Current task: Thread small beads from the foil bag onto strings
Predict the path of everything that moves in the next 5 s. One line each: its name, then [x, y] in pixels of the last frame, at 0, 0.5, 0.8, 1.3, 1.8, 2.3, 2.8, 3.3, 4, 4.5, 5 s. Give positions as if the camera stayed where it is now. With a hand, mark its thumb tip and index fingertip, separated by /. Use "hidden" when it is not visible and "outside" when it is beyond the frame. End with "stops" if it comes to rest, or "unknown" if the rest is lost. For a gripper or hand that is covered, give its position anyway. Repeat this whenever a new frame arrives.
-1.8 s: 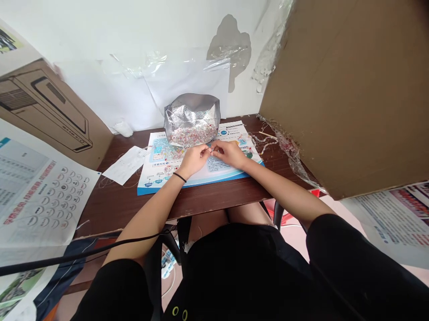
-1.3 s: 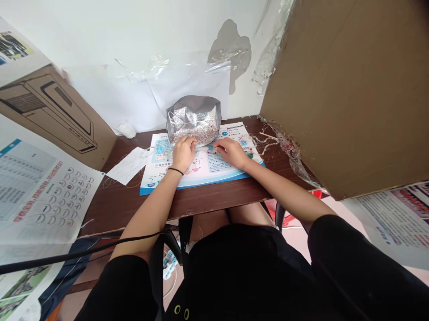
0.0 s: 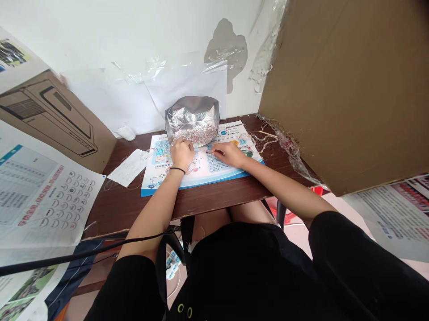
left hand: [189, 145]/[193, 146] [188, 146]/[189, 134] [189, 146]/[194, 144] [190, 144]/[194, 145] [188, 145]/[191, 146] [187, 142]/[190, 145] [186, 137]/[190, 138] [195, 144]/[200, 140] [200, 153]/[204, 154] [202, 149]/[205, 152] [210, 148]/[211, 145]
right hand: [213, 153]/[210, 155] [213, 154]/[211, 157] [214, 155]/[211, 158] [214, 155]/[211, 158] [213, 155]/[211, 158] [214, 155]/[210, 156] [215, 150]/[212, 153] [214, 151]/[211, 154] [214, 152]/[211, 155] [215, 151]/[212, 154] [220, 140]/[215, 143]

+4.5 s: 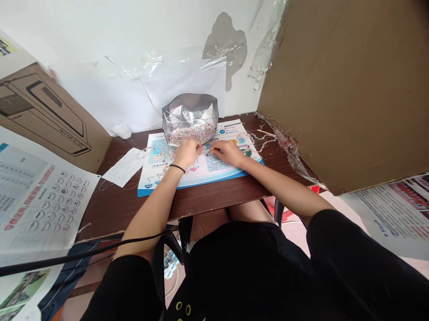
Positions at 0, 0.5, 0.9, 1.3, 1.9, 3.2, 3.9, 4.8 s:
left hand: [200, 148]/[203, 150] [208, 147]/[209, 144] [208, 148]/[210, 144] [208, 145]/[210, 145] [208, 142]/[210, 147] stops
right hand: [213, 149]/[210, 153] [219, 138]/[214, 142] [215, 142]/[212, 144] [214, 143]/[211, 147] stops

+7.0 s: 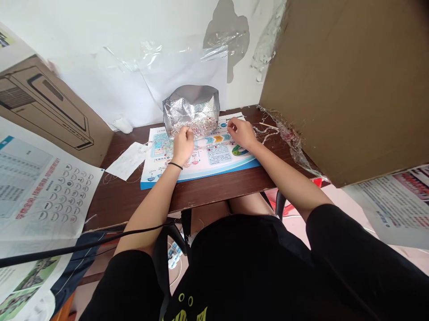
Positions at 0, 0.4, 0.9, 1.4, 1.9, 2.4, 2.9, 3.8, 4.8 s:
left hand: [194, 129]/[192, 136] [181, 129]/[181, 133] [185, 128]/[182, 131] [208, 133]/[204, 140] [210, 139]/[210, 143] [198, 140]/[201, 134] [192, 141]/[197, 141] [203, 135]/[202, 134] [213, 138]/[210, 138]
right hand: [229, 128]/[228, 129] [236, 121]/[233, 121] [238, 129]/[234, 131] [219, 130]/[217, 134] [208, 140]/[212, 142] [213, 143]/[214, 145] [211, 144]/[213, 146] [217, 137]/[217, 141] [216, 138]/[216, 142]

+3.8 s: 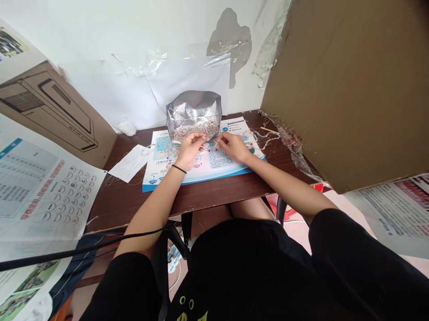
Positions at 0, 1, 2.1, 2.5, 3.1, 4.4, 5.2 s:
left hand: [205, 139]/[204, 137] [215, 142]/[212, 142] [216, 142]/[213, 142] [215, 141]/[212, 142] [217, 143]/[214, 144] [181, 128]/[181, 132] [168, 133]/[168, 135]
right hand: [218, 141]/[218, 144] [218, 142]/[218, 146] [217, 142]/[217, 146] [217, 142]/[217, 146] [216, 143]/[214, 144] [228, 139]/[225, 139] [233, 135]/[230, 135]

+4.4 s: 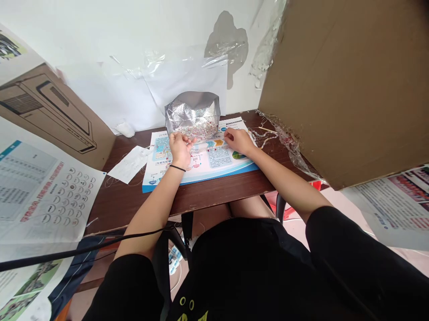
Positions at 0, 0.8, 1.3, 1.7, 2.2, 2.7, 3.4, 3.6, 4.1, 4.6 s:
left hand: [181, 129]/[181, 133] [168, 134]/[167, 136] [153, 133]/[157, 133] [150, 128]/[154, 131] [212, 145]/[211, 148] [211, 144]/[210, 148] [198, 142]/[201, 139] [194, 142]/[199, 141] stops
right hand: [226, 139]/[224, 139] [232, 135]/[228, 135] [235, 133]/[232, 135] [236, 134]/[232, 137] [210, 146]/[208, 143] [214, 145]/[212, 148] [217, 141]/[217, 146] [216, 143]/[217, 146] stops

